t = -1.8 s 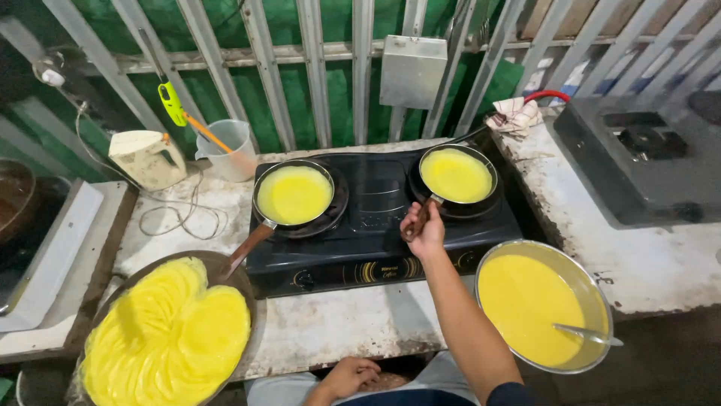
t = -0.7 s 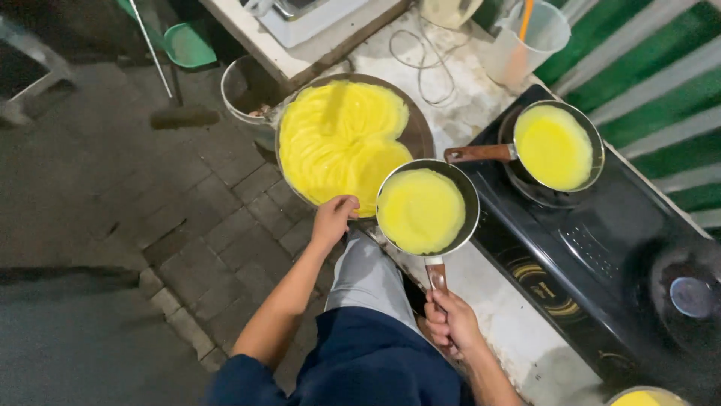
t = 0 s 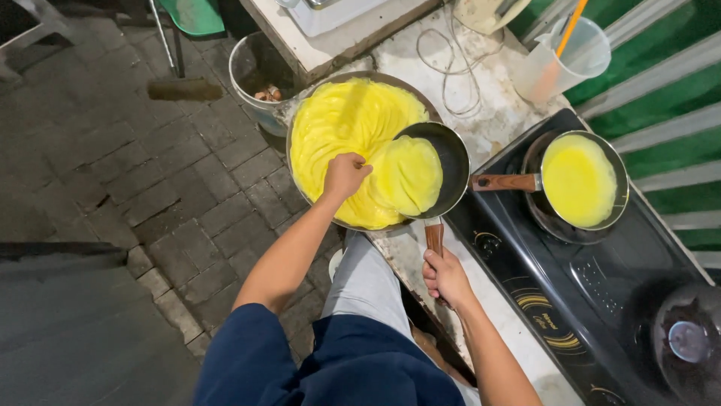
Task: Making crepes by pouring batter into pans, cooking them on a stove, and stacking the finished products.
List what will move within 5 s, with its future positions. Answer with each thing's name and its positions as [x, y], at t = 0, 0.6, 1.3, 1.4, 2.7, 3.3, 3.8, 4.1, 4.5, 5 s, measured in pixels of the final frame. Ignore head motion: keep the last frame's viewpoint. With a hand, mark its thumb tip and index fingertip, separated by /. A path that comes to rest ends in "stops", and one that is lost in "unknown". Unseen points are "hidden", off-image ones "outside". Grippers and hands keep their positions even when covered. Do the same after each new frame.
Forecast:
small frying pan with wooden handle: [427, 170] [433, 165] [451, 156] [452, 156] [460, 147] [463, 144] [444, 139] [432, 120] [639, 249] [632, 330]
thin yellow crepe: [406, 176] [404, 171] [405, 167] [404, 167] [404, 172] [398, 175] [396, 182] [389, 189] [402, 183] [401, 183]
left hand: [372, 168]/[363, 161] [365, 166]/[366, 164] [403, 199]/[398, 204] [403, 200]/[399, 206] [413, 132]/[417, 135] [398, 137]/[400, 129] [381, 162]/[381, 159] [375, 170]/[376, 164] [405, 169]/[398, 175] [407, 168]/[402, 171]
right hand: [426, 252]/[426, 259] [436, 246]/[434, 252] [449, 237]/[447, 243] [449, 237]/[446, 242] [453, 226]/[450, 231] [454, 224]/[453, 231] [435, 225]/[433, 228] [435, 228]/[429, 229] [547, 382]/[536, 369] outside

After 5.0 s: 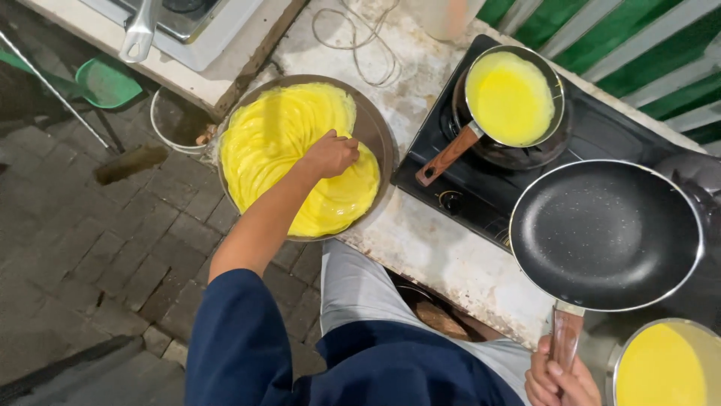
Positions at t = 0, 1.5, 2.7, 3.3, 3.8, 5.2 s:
small frying pan with wooden handle: [606, 236] [553, 209] [596, 271] [631, 314] [683, 370] [687, 368]
left hand: [349, 158]/[348, 162] [521, 338]/[519, 323] [530, 326]/[522, 332] [565, 350]/[547, 360] [615, 385]/[601, 392] [629, 355]/[605, 356]
right hand: [550, 363]/[538, 349] [542, 373]/[553, 335] outside outside outside outside

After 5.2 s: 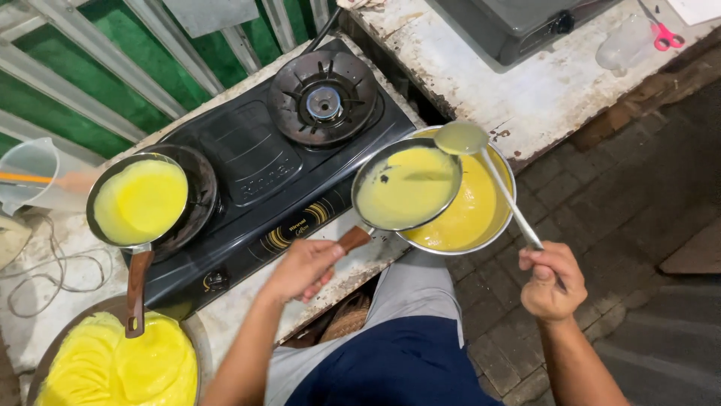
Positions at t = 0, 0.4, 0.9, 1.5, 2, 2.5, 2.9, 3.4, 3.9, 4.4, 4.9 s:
small frying pan with wooden handle: [407, 185] [428, 188] [407, 195] [426, 160] [410, 162] [322, 94] [326, 92] stops
metal ladle: [501, 189] [493, 199] [469, 215] [474, 186] [473, 178] [488, 204] [477, 221] [461, 246] hidden hidden hidden
round brown tray of stacked crepes: [116, 363] [116, 363] [116, 363] [116, 363] [116, 363] [116, 363] [116, 363] [116, 363] [116, 363] [116, 399] [105, 405]
left hand: [340, 251]/[346, 260] [339, 259]/[339, 239] [326, 218]/[311, 220] [356, 240]/[351, 220] [345, 220]/[333, 204] [306, 165]/[305, 165] [308, 162]/[299, 165] [120, 336]/[100, 339] outside outside outside
right hand: [543, 267]/[531, 255] [516, 277]/[510, 267] [492, 293]/[487, 283] [495, 267]/[490, 256] [507, 250]/[495, 244] [517, 250]/[510, 240] [501, 243]/[496, 235] [436, 246]/[436, 235] [303, 359]/[300, 349] [326, 341]/[329, 333] [325, 333]/[329, 337]

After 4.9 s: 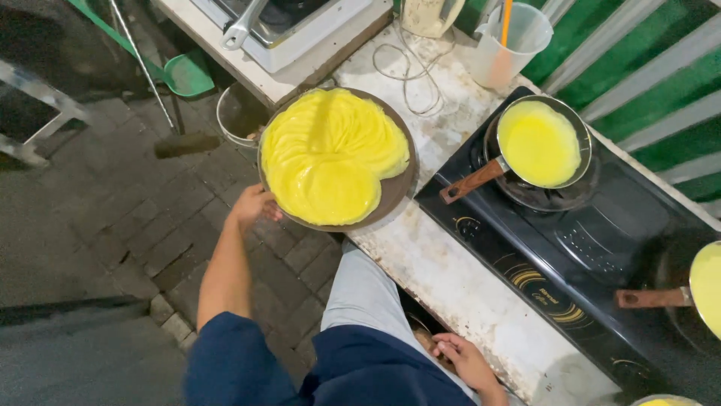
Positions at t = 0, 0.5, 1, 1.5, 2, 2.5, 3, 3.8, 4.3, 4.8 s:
left hand: [278, 195]/[282, 195] [305, 232]/[304, 228] [454, 364]/[445, 359] [459, 355]/[449, 359] [458, 355]/[450, 359] [482, 163]/[460, 160] [553, 249]/[545, 244] [438, 353]/[426, 351] [442, 350]/[427, 348] [444, 350]/[429, 349]
right hand: [440, 340]/[431, 341] [438, 339]/[429, 339] [445, 357]/[438, 358] [453, 356]/[442, 356] [451, 355]/[441, 355] [448, 353]/[440, 348] [449, 352]/[442, 351] [439, 354]/[436, 346] [441, 347]/[438, 346] [442, 349]/[438, 346]

